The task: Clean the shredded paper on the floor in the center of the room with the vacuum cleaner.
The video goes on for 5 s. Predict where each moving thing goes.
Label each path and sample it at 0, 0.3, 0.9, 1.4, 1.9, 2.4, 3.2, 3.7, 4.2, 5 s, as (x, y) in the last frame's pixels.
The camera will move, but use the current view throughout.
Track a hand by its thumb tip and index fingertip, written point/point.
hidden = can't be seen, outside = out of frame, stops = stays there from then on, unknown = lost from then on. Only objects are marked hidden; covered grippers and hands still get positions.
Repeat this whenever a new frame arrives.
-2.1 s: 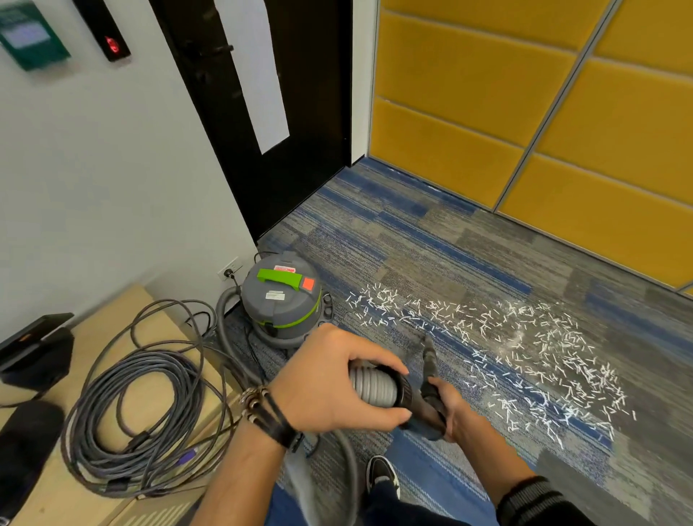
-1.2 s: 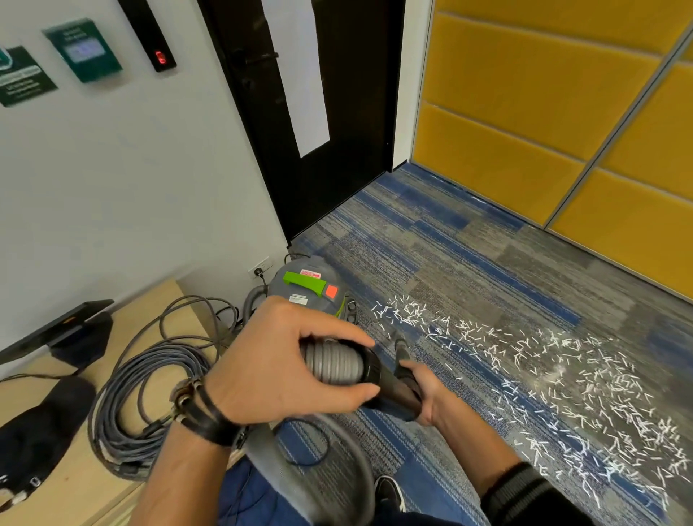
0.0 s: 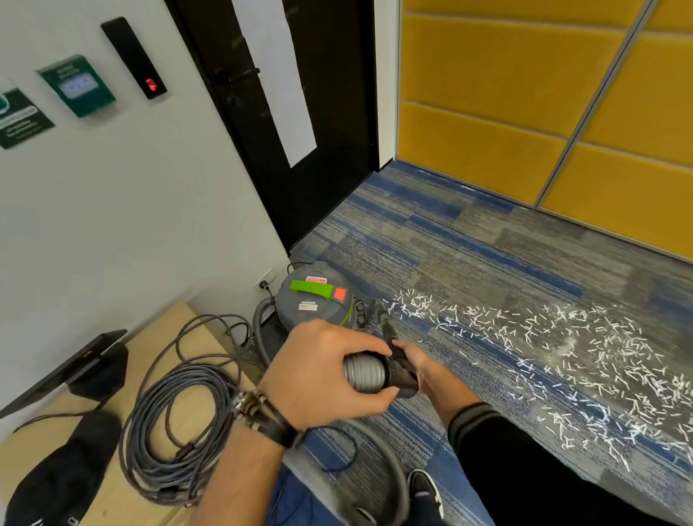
black vacuum wand with grey hose: (401, 375) (402, 390) (391, 411) (399, 361) (424, 328) (435, 307) (461, 319) (436, 332) (419, 332) (425, 337)
left hand: (397, 390)/(397, 357) (393, 401)/(399, 362) (354, 402)/(358, 364) (375, 332)/(379, 295) (433, 301)/(434, 269) (434, 280)/(429, 261) (465, 302)/(458, 273) (431, 311)/(426, 284) (414, 310)/(407, 282) (427, 316)/(417, 286)
right hand: (394, 343)/(389, 358) (401, 361)/(396, 374) (411, 381)/(403, 394) (406, 346)/(400, 361) (405, 322)/(402, 336) (434, 293)/(432, 304) (447, 310)/(442, 323) (433, 318)/(427, 330) (416, 315)/(412, 326) (424, 319)/(419, 332)

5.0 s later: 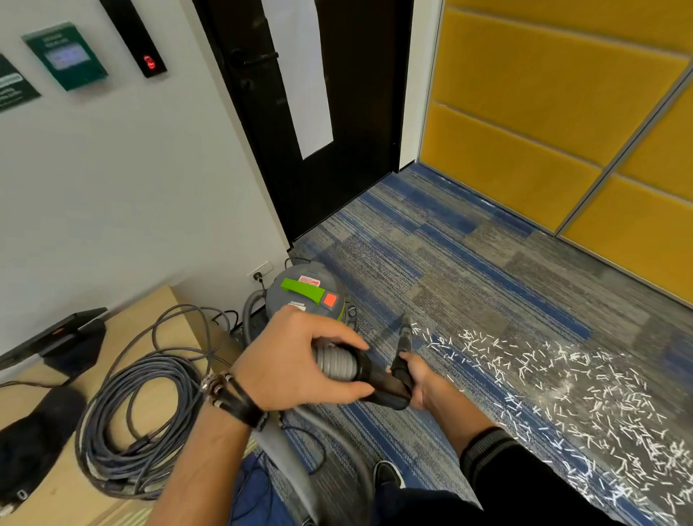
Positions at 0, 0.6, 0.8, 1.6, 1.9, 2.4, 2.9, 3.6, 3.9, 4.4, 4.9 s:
black vacuum wand with grey hose: (387, 387) (386, 406) (396, 419) (374, 421) (380, 393) (425, 390) (414, 463) (401, 476) (418, 437) (395, 447) (426, 517)
left hand: (370, 390)/(370, 349) (370, 407)/(367, 364) (372, 422)/(372, 380) (346, 431)/(350, 394) (347, 394)/(352, 354) (419, 399)/(422, 360) outside/(402, 457) (363, 517)/(369, 465) (381, 469)/(383, 423) (367, 456)/(375, 409) outside/(393, 523)
right hand: (400, 354)/(391, 369) (390, 368)/(378, 384) (408, 377)/(397, 393) (391, 378)/(380, 393) (397, 361)/(384, 377) (421, 362)/(412, 378) (425, 406)/(415, 421) (426, 418)/(414, 436) (436, 389)/(428, 403) (421, 408)/(402, 419) (441, 456)/(419, 460)

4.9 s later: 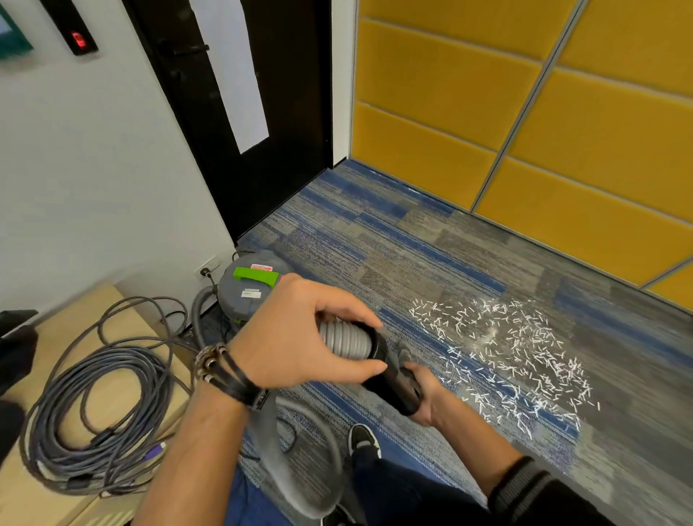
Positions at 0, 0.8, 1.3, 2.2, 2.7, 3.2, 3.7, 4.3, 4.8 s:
black vacuum wand with grey hose: (396, 383) (448, 322) (494, 327) (501, 339) (492, 324) (521, 338) (529, 381) (540, 441) (539, 446)
left hand: (375, 360)/(377, 324) (468, 302)/(452, 274) (529, 303)/(515, 275) (537, 325)/(519, 295) (534, 309)/(519, 282) (570, 322)/(551, 295) (595, 380)/(572, 345) (614, 479)/(592, 430) (628, 482)/(611, 428)
right hand: (402, 365)/(385, 376) (447, 312)/(443, 322) (476, 321)/(465, 332) (485, 324)/(478, 335) (475, 312)/(469, 324) (500, 324)/(493, 334) (507, 359)/(496, 372) (507, 393)/(499, 408) (505, 398)/(487, 414)

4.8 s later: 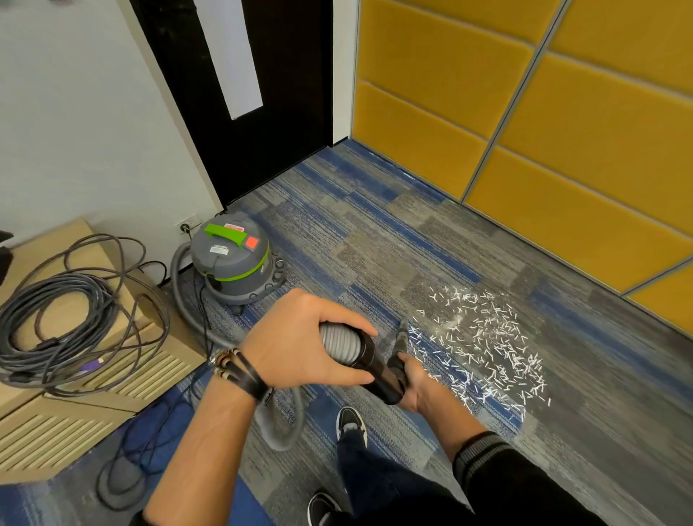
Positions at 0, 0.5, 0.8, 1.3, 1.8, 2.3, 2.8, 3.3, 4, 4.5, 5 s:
black vacuum wand with grey hose: (383, 379) (372, 393) (373, 418) (367, 449) (367, 471) (436, 509) outside outside outside outside outside
left hand: (374, 376)/(379, 334) (357, 394)/(361, 347) (354, 430)/(357, 383) (344, 473)/(347, 416) (346, 500)/(349, 439) outside/(476, 499) outside outside outside outside outside
right hand: (398, 352)/(380, 366) (387, 366)/(365, 377) (399, 383)/(379, 394) (393, 407)/(371, 419) (397, 429)/(375, 441) (433, 445)/(411, 455) (452, 484)/(428, 497) (475, 474)/(451, 484) (518, 517)/outside outside outside

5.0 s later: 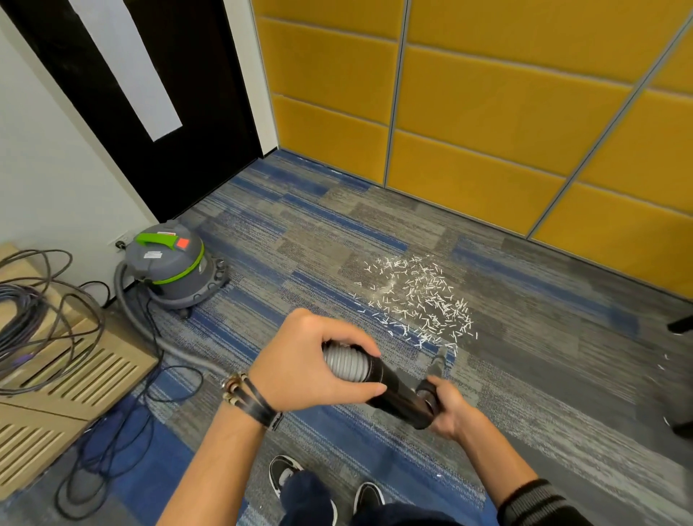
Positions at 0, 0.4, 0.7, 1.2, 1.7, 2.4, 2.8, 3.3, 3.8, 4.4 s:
black vacuum wand with grey hose: (404, 400) (342, 376) (311, 334) (322, 321) (369, 317) (336, 300) (370, 309) (332, 288) (338, 307) (296, 304)
left hand: (382, 386)/(378, 356) (315, 341)/(309, 321) (274, 285)/(274, 274) (274, 268)/(273, 250) (317, 263)/(317, 246) (296, 245)/(297, 226) (326, 253)/(328, 233) (293, 238)/(292, 218) (299, 246)/(303, 233) (245, 242)/(249, 224)
right hand: (424, 379)/(419, 391) (369, 358)/(359, 373) (334, 322)/(326, 340) (351, 316)/(346, 331) (403, 318)/(401, 329) (372, 311)/(366, 321) (407, 322)/(403, 333) (366, 300)/(360, 309) (378, 324)/(368, 331) (331, 309)/(324, 326)

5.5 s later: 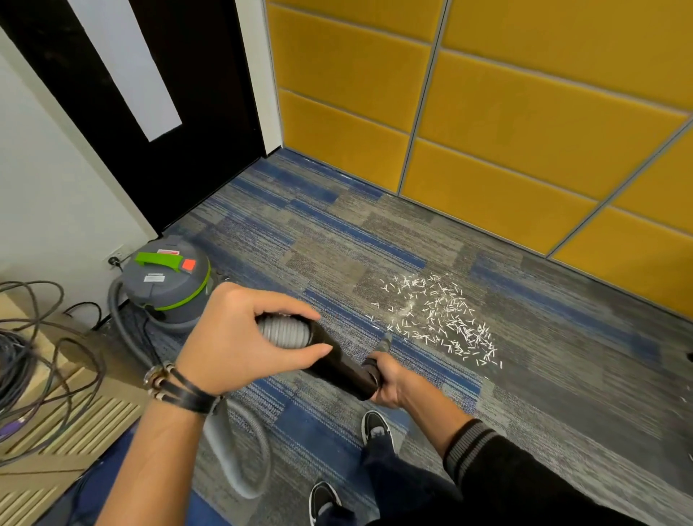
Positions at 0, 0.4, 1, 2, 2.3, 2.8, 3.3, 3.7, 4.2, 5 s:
black vacuum wand with grey hose: (350, 376) (356, 344) (396, 372) (387, 350) (421, 365) (394, 356) (384, 342) (402, 344) (392, 340) (381, 339)
left hand: (326, 344)/(319, 317) (348, 314)/(340, 288) (379, 335)/(372, 307) (387, 328)/(378, 305) (430, 346)/(422, 318) (400, 328)/(396, 310) (376, 305)/(373, 291) (395, 309)/(392, 293) (389, 300)/(385, 284) (383, 294)/(377, 278)
right hand: (369, 355)/(360, 371) (351, 329)/(349, 342) (411, 364)/(396, 377) (381, 332)/(374, 346) (411, 349)/(398, 364) (389, 338)/(376, 355) (396, 330)/(386, 345) (411, 333)/(403, 348) (398, 329)/(387, 344) (381, 327)/(368, 344)

